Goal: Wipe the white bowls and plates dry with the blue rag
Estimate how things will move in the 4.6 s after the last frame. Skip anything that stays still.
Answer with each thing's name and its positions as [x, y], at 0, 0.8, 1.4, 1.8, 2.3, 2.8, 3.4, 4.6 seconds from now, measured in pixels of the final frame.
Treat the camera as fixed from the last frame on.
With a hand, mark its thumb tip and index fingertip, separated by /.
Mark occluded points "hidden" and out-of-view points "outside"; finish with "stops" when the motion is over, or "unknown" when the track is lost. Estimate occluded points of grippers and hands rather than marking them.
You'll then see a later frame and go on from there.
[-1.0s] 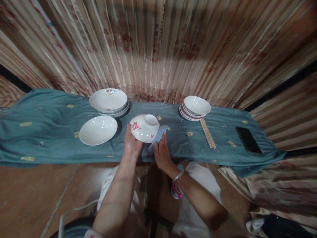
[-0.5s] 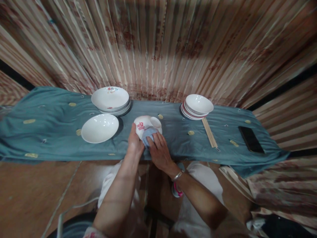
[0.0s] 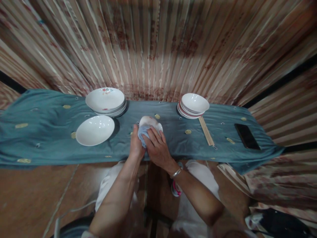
white bowl with red rim and red character: [146, 130] [152, 135] [152, 135] [145, 131] [140, 126] [146, 127] [152, 130] [149, 128]
blue rag: [143, 134] [155, 122] [164, 132] [159, 138] [145, 138] [153, 127] [159, 132] [152, 142]
right hand: [147, 144]/[141, 136] [157, 122]/[151, 115] [163, 125]/[160, 127] [162, 133]/[158, 131] [146, 151]/[143, 139] [152, 136]/[153, 124] [162, 125]/[158, 128] [154, 142]/[154, 145]

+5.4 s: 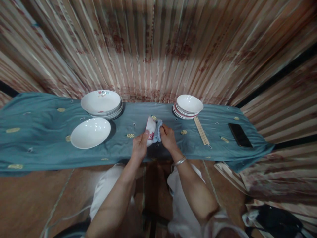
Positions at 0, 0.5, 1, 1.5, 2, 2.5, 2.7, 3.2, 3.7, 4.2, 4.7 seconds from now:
white bowl with red rim and red character: [151, 131] [145, 131] [140, 132] [140, 133] [143, 135] stops
blue rag: [158, 132] [156, 132] [151, 141] [154, 137] [155, 138] [158, 143] [159, 146] [156, 138] [158, 142] [158, 144] [158, 135]
left hand: [150, 130]/[150, 140] [139, 127]/[144, 134] [133, 126]/[138, 132] [131, 124]/[137, 128] [134, 126]/[140, 129] [136, 125]/[141, 129] stops
right hand: [161, 127]/[156, 131] [156, 127]/[154, 134] [155, 137]/[153, 143] [158, 135]/[155, 131] [157, 137]/[150, 130] [159, 137]/[154, 135] [159, 140]/[154, 138] [158, 136]/[151, 131] [160, 138]/[154, 137] [159, 139]/[153, 137] [159, 137]/[153, 134]

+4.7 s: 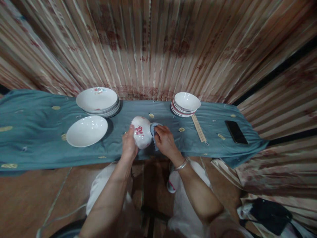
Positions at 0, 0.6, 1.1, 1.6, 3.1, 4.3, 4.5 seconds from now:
white bowl with red rim and red character: [142, 132] [142, 132] [144, 131] [148, 133] [134, 129] [140, 127] [142, 130]
blue rag: [155, 133] [155, 141] [146, 125] [152, 125] [143, 139] [143, 125] [144, 126]
left hand: [134, 123]/[139, 128] [134, 124]/[138, 129] [142, 127]/[143, 134] [143, 127]/[146, 129] [119, 124]/[129, 121] [137, 126]/[139, 135] [139, 127]/[140, 137]
right hand: [157, 134]/[150, 132] [158, 136]/[152, 135] [145, 135]/[141, 124] [150, 121]/[146, 116] [141, 151]/[144, 138] [141, 138]/[137, 127] [143, 134]/[139, 123]

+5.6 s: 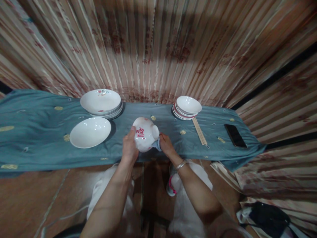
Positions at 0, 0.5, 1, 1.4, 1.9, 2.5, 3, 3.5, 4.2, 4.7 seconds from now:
white bowl with red rim and red character: [145, 134] [155, 131] [156, 134] [156, 136] [158, 137] [157, 138] [160, 136] [158, 138] [156, 140] [158, 138]
blue rag: [157, 144] [159, 151] [168, 148] [170, 149] [172, 148] [163, 127] [148, 133] [160, 143] [171, 147] [175, 154]
left hand: [136, 125]/[141, 129] [158, 138]/[156, 142] [165, 148]/[169, 142] [164, 150]/[169, 145] [161, 151]/[159, 132] [163, 154]/[144, 129] [162, 151]/[142, 129] [162, 154]/[142, 130] [163, 155]/[143, 130] [160, 153]/[141, 129]
right hand: [159, 135]/[156, 139] [159, 139]/[155, 144] [170, 128]/[166, 138] [168, 134]/[167, 139] [168, 134]/[167, 135] [166, 132]/[163, 125] [151, 140]/[144, 132] [163, 143]/[159, 142] [168, 142]/[168, 143] [169, 143]/[167, 143]

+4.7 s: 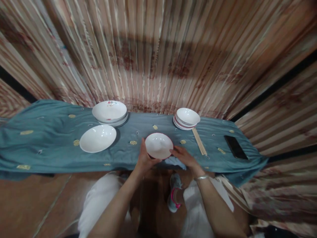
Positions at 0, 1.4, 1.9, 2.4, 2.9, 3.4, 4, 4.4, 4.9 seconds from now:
white bowl with red rim and red character: [159, 145] [191, 113] [190, 114] stops
blue rag: [175, 162] hidden [197, 129] [193, 131] [187, 133] [186, 131] [151, 150] [145, 151] [160, 137]
white bowl with small red floral print: [98, 139] [98, 139] [98, 139] [98, 139] [98, 139] [98, 139] [99, 139] [104, 141] [145, 137]
left hand: [161, 160]/[144, 137] [186, 122]/[183, 112] [187, 124]/[180, 115] [146, 135]/[140, 122] [128, 140]/[119, 128] [130, 142]/[123, 130] [112, 149]/[115, 142] [115, 150]/[120, 144] [144, 139]/[146, 138]

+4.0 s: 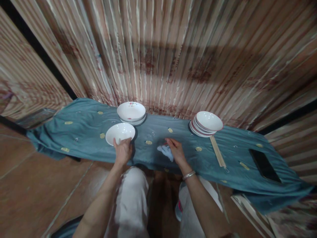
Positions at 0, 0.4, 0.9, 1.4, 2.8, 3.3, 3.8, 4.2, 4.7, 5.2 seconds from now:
blue rag: [165, 151] [160, 151] [176, 139] [169, 133] [185, 135] [173, 133] [180, 139] [181, 142] [178, 135] [171, 130]
white bowl with small red floral print: [120, 134] [125, 136] [162, 138] [166, 143] [174, 146] [165, 145] [171, 140] [172, 140] [171, 140] [167, 144]
left hand: [130, 145]/[133, 139] [133, 146]/[137, 141] [161, 140]/[163, 139] [169, 142]/[169, 141] [175, 145]/[181, 145] [167, 140]/[170, 144] [168, 140]/[168, 143] stops
right hand: [166, 138]/[164, 140] [162, 139]/[158, 142] [179, 134]/[175, 133] [168, 144]/[165, 133] [188, 137]/[182, 135] [170, 144]/[170, 132] [180, 134]/[176, 132] [178, 134]/[175, 136] [179, 130]/[175, 128] [169, 143]/[167, 132]

